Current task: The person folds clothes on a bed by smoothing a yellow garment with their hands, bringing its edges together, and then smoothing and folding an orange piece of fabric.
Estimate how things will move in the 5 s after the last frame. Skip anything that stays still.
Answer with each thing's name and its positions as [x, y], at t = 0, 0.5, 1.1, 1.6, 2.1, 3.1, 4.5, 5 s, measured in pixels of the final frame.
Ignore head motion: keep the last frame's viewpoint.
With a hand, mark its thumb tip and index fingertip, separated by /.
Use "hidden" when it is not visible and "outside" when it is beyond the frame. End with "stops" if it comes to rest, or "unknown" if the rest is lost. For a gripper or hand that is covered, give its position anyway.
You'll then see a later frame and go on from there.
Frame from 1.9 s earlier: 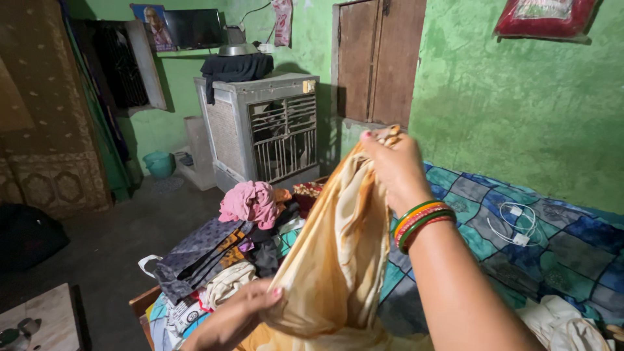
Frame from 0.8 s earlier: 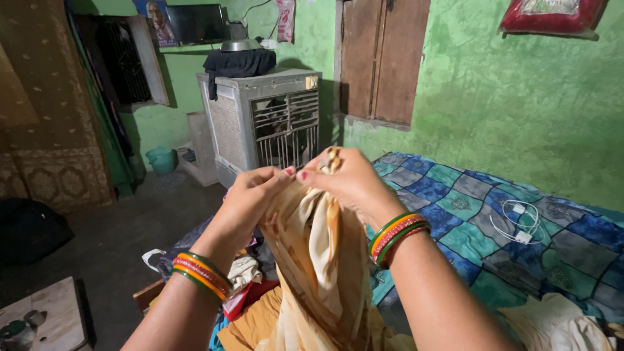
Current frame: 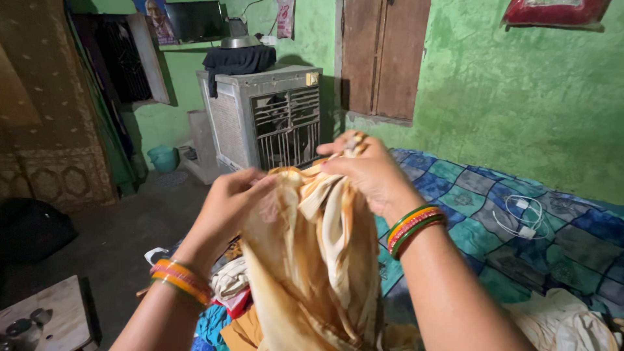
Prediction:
cream and yellow patterned saree: [314, 255] [313, 249] [311, 256] [319, 253] [325, 246] [320, 242] [334, 248] [322, 249]
left hand: [268, 182]/[272, 191] [274, 190]/[278, 208] [271, 178]/[274, 191] [287, 169]/[291, 188] [242, 218]/[248, 221] [237, 232]/[249, 250] [255, 244]/[252, 267] [297, 145]/[300, 148]
right hand: [326, 161]/[338, 148] [323, 153]/[325, 159] [319, 159]/[329, 149] [323, 145]/[323, 155] [369, 134]/[381, 142] [373, 126]/[376, 138] [402, 118]/[405, 128] [328, 152]/[333, 130]

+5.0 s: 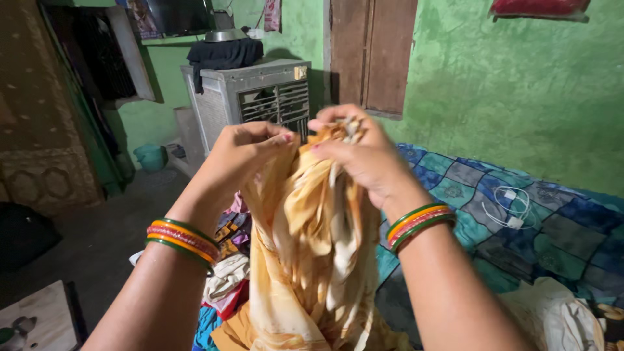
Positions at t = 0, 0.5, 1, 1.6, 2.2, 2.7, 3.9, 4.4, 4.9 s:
cream and yellow patterned saree: [312, 244] [326, 242] [328, 246] [333, 236] [319, 246] [312, 254] [279, 225] [321, 220] [313, 202]
left hand: [284, 139]/[288, 142] [271, 193]/[275, 216] [237, 146]/[240, 155] [274, 186]/[288, 197] [283, 140]/[284, 147] [274, 153]/[277, 169] [277, 152]/[275, 157] [247, 186]/[256, 190] [232, 89]/[238, 98]
right hand: [316, 145]/[320, 122] [355, 120]/[357, 127] [349, 130]/[350, 120] [362, 105]/[366, 106] [321, 143]/[326, 121] [296, 155]/[306, 161] [297, 157]/[303, 153] [348, 102]/[358, 111] [369, 90]/[372, 88]

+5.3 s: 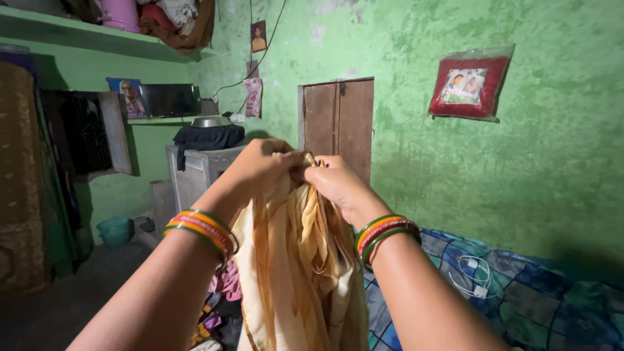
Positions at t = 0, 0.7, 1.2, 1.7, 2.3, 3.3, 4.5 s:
cream and yellow patterned saree: [297, 268] [305, 272] [296, 299] [291, 292] [289, 296] [290, 316] [302, 310]
left hand: [300, 154]/[299, 161] [247, 209]/[245, 220] [287, 230]/[302, 209] [295, 214]/[293, 205] [299, 212]/[297, 212] [300, 220]/[295, 221] [270, 261]/[290, 275]
right hand: [302, 175]/[294, 174] [321, 190]/[328, 188] [302, 193]/[305, 191] [307, 201]/[302, 196] [300, 203]/[294, 211] [296, 231]/[305, 219] [312, 198]/[306, 199]

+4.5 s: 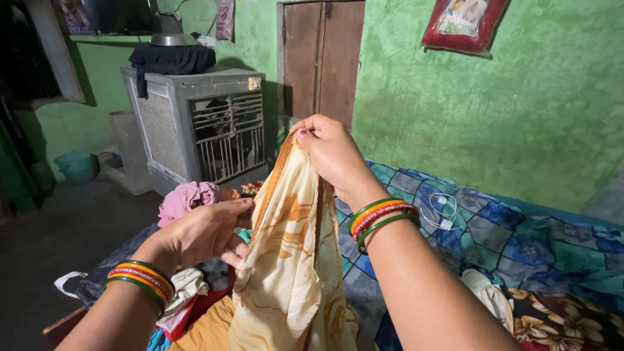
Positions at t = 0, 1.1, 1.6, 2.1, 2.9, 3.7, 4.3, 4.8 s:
cream and yellow patterned saree: [289, 255] [310, 250] [329, 249] [332, 248] [302, 248] [275, 253] [315, 250] [334, 243]
left hand: [250, 205]/[273, 220] [257, 265]/[269, 280] [244, 297]/[253, 298] [241, 279]/[254, 270] [202, 223]/[206, 223] [165, 190]/[173, 197] [310, 135]/[317, 139] [312, 156]/[315, 155]
right hand: [298, 132]/[291, 134] [354, 106]/[346, 109] [382, 110]/[373, 109] [398, 113]/[391, 111] [397, 127]/[389, 124] [340, 133]/[333, 134] [300, 138]/[297, 144] [328, 132]/[350, 150]

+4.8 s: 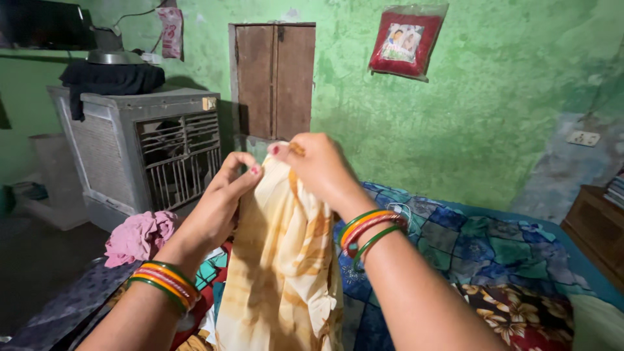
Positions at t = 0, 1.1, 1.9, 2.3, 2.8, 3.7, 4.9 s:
cream and yellow patterned saree: [283, 258] [284, 251] [292, 263] [301, 269] [306, 261] [313, 265] [288, 272]
left hand: [256, 172]/[260, 171] [220, 263]/[224, 267] [298, 157]/[294, 157] [285, 177]/[289, 184] [271, 276]/[272, 285] [284, 286]/[285, 294] [262, 176]/[265, 173]
right hand: [272, 148]/[296, 164] [314, 122]/[316, 144] [293, 167]/[295, 140] [284, 174]/[296, 185] [321, 127]/[321, 143] [324, 148]/[326, 158] [318, 170]/[327, 151]

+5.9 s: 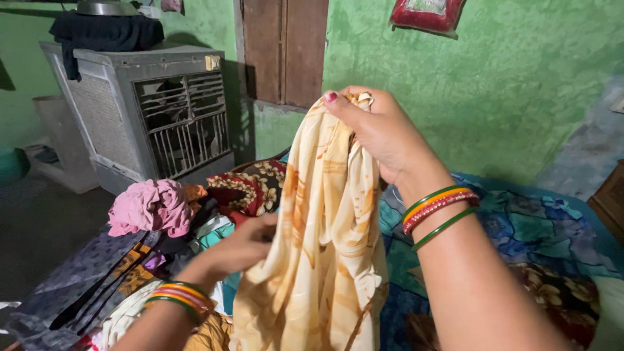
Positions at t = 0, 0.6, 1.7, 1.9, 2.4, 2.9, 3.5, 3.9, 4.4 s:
cream and yellow patterned saree: [317, 239] [295, 235] [291, 245] [294, 240] [310, 230] [283, 225] [295, 238] [298, 229] [271, 207]
left hand: [288, 254]/[301, 229] [211, 161]/[208, 169] [283, 138]/[279, 144] [275, 166]/[292, 176] [236, 254]/[236, 251] [176, 130]/[188, 137] [284, 134]/[286, 141] [240, 238]/[245, 236] [171, 69]/[175, 73]
right hand: [329, 98]/[327, 112] [360, 102]/[356, 117] [286, 138]/[290, 142] [290, 133]/[297, 140] [383, 68]/[383, 83] [375, 93]/[388, 90] [295, 129]/[299, 125] [347, 85]/[343, 95] [378, 65]/[373, 80]

